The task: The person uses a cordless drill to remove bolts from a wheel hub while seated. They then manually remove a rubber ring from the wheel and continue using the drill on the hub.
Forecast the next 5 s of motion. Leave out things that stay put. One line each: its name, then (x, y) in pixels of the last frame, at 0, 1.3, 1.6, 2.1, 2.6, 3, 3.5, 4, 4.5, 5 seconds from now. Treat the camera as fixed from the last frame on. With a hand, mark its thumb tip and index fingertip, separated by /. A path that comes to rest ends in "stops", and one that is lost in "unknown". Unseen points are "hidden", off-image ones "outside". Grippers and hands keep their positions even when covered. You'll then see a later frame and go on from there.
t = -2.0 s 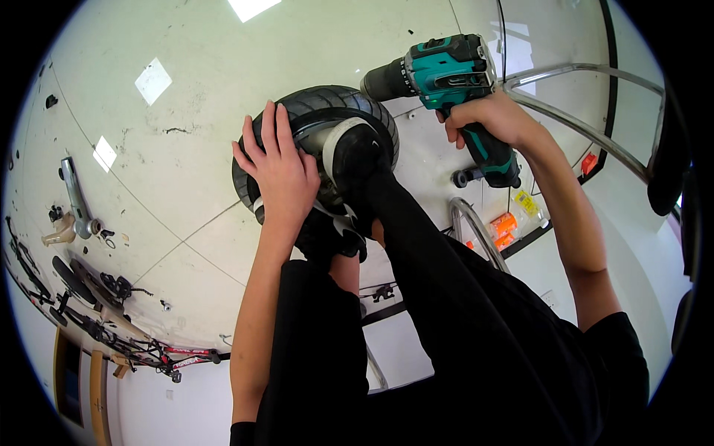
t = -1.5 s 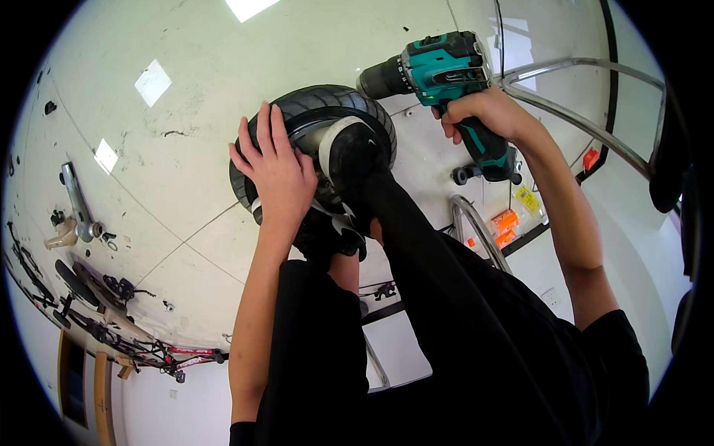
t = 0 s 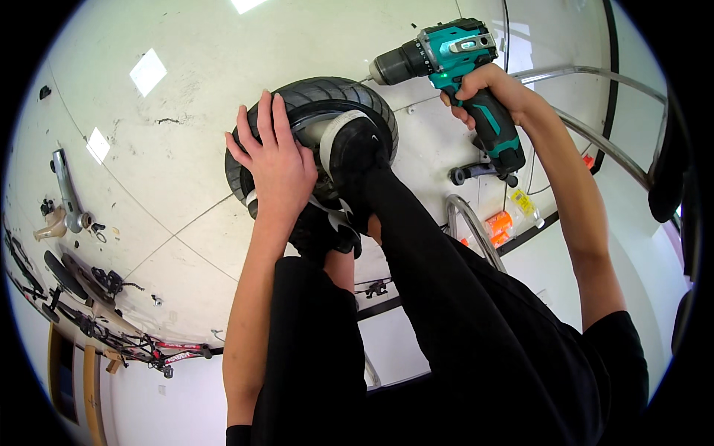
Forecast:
teal and black cordless drill: (457, 60) (425, 93) (438, 113) (490, 113) (471, 114) (455, 108) (417, 104) (450, 120) (471, 113) (463, 113)
right hand: (459, 94)/(447, 98) (434, 134)/(436, 117) (456, 154)/(459, 129) (483, 157)/(482, 114) (463, 163)/(464, 125) (455, 151)/(452, 108) (436, 140)/(435, 113) (451, 168)/(454, 130) (465, 164)/(464, 119) (459, 155)/(458, 134)

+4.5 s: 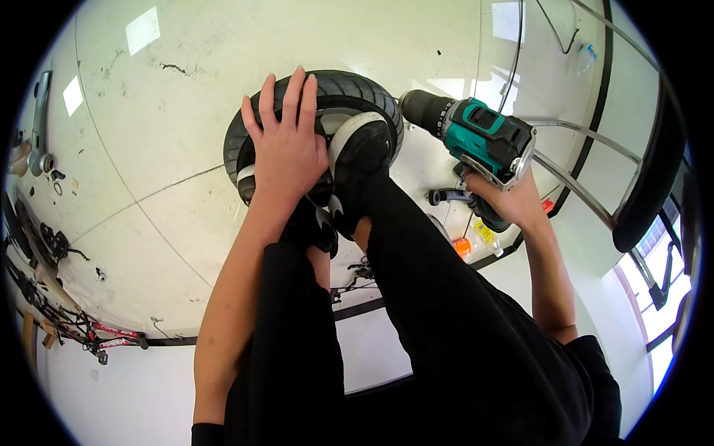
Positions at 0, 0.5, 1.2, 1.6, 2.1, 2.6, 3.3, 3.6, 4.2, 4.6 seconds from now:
teal and black cordless drill: (482, 140) (475, 139) (432, 127) (475, 145) (498, 168) (486, 155) (469, 131) (473, 125) (455, 121) (430, 148)
right hand: (469, 183)/(473, 144) (463, 174)/(465, 156) (442, 161)/(448, 141) (457, 186)/(455, 161) (471, 203)/(470, 180) (466, 196)/(465, 176) (468, 168)/(471, 143) (470, 163)/(466, 150) (455, 154)/(461, 125) (431, 178)/(443, 155)

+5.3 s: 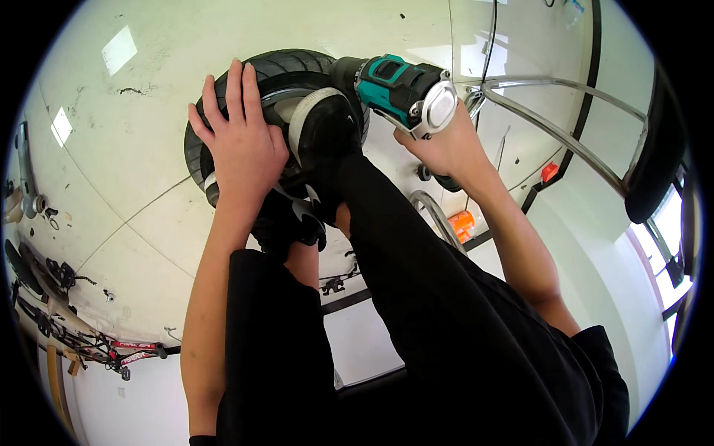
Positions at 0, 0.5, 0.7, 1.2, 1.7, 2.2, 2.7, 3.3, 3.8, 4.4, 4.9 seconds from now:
teal and black cordless drill: (402, 96) (430, 81) (431, 83) (426, 85) (421, 95) (422, 92) (430, 92) (437, 96) (463, 109) (449, 106) (448, 109)
right hand: (399, 133)/(408, 110) (423, 116)/(406, 112) (427, 114)/(403, 111) (430, 113)/(404, 110) (430, 118)/(402, 120) (431, 118)/(403, 118) (439, 117)/(412, 118) (447, 120)/(421, 123) (469, 129)/(448, 130) (460, 134)/(427, 130) (457, 137)/(426, 137)

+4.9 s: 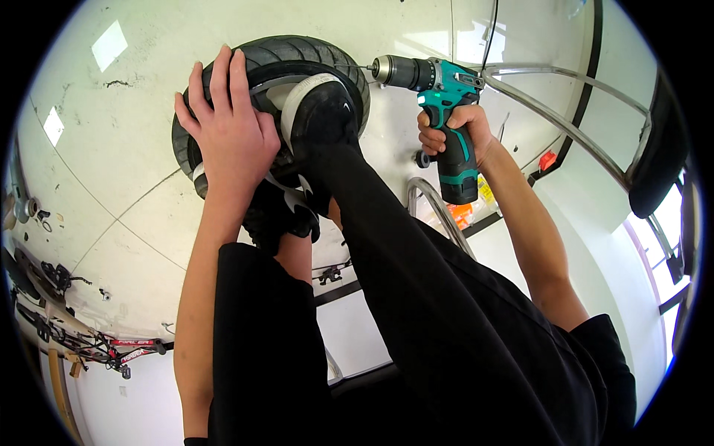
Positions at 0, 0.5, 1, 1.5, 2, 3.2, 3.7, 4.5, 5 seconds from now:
teal and black cordless drill: (448, 94) (447, 95) (446, 90) (447, 89) (446, 86) (479, 90) (395, 130) (320, 158) (329, 157)
right hand: (457, 123)/(426, 122) (455, 125)/(422, 122) (457, 120)/(423, 116) (457, 120)/(423, 117) (456, 115)/(423, 113) (463, 141)/(463, 148) (416, 177)/(416, 112) (373, 173)/(368, 140) (389, 167)/(369, 134)

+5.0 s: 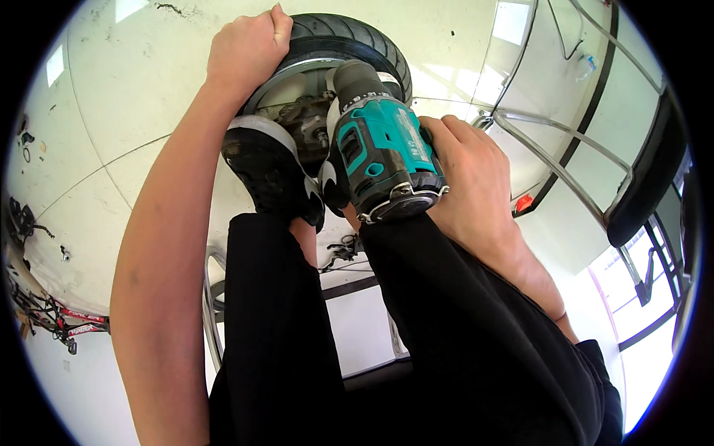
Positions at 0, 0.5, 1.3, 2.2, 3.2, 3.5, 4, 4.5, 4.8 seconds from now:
teal and black cordless drill: (383, 147) (363, 140) (363, 113) (276, 54) (275, 77) (278, 62) (317, 120) (520, 67) (448, 46)
small wheel with black tire: (317, 95) (305, 88) (298, 84) (318, 54) (322, 61) (323, 52) (325, 83) (314, 101) (310, 98)
left hand: (278, 13)/(267, 35) (278, 13)/(267, 36) (280, 16)/(271, 39) (247, 27)/(249, 57) (243, 31)/(241, 62) (242, 27)/(242, 61) (259, 32)/(262, 46) (245, 30)/(243, 55) (288, 39)/(276, 27)
right hand: (434, 169)/(427, 136) (417, 165)/(409, 124) (394, 151)/(418, 119) (321, 106)/(345, 94) (323, 114)/(329, 106) (335, 112)/(338, 103) (393, 170)/(394, 127) (484, 103)/(489, 90) (449, 73)/(463, 59)

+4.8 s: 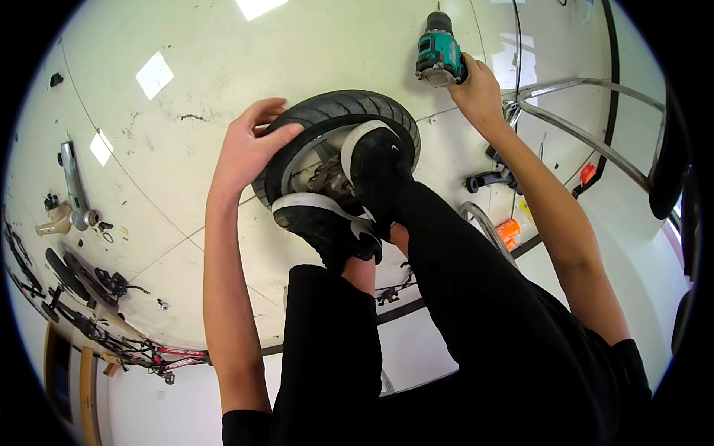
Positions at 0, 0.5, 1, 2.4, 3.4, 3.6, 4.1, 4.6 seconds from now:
teal and black cordless drill: (441, 56) (439, 74) stops
left hand: (294, 121)/(283, 108) (278, 106)/(278, 110) (283, 135)/(277, 119) (288, 119)/(282, 115) (315, 159)/(290, 106) (302, 155)/(286, 110) stops
right hand: (454, 80)/(462, 60) (437, 83)/(435, 54) (317, 126)/(315, 103) (310, 111)/(318, 95) (329, 134)/(311, 110) (330, 131)/(318, 115) stops

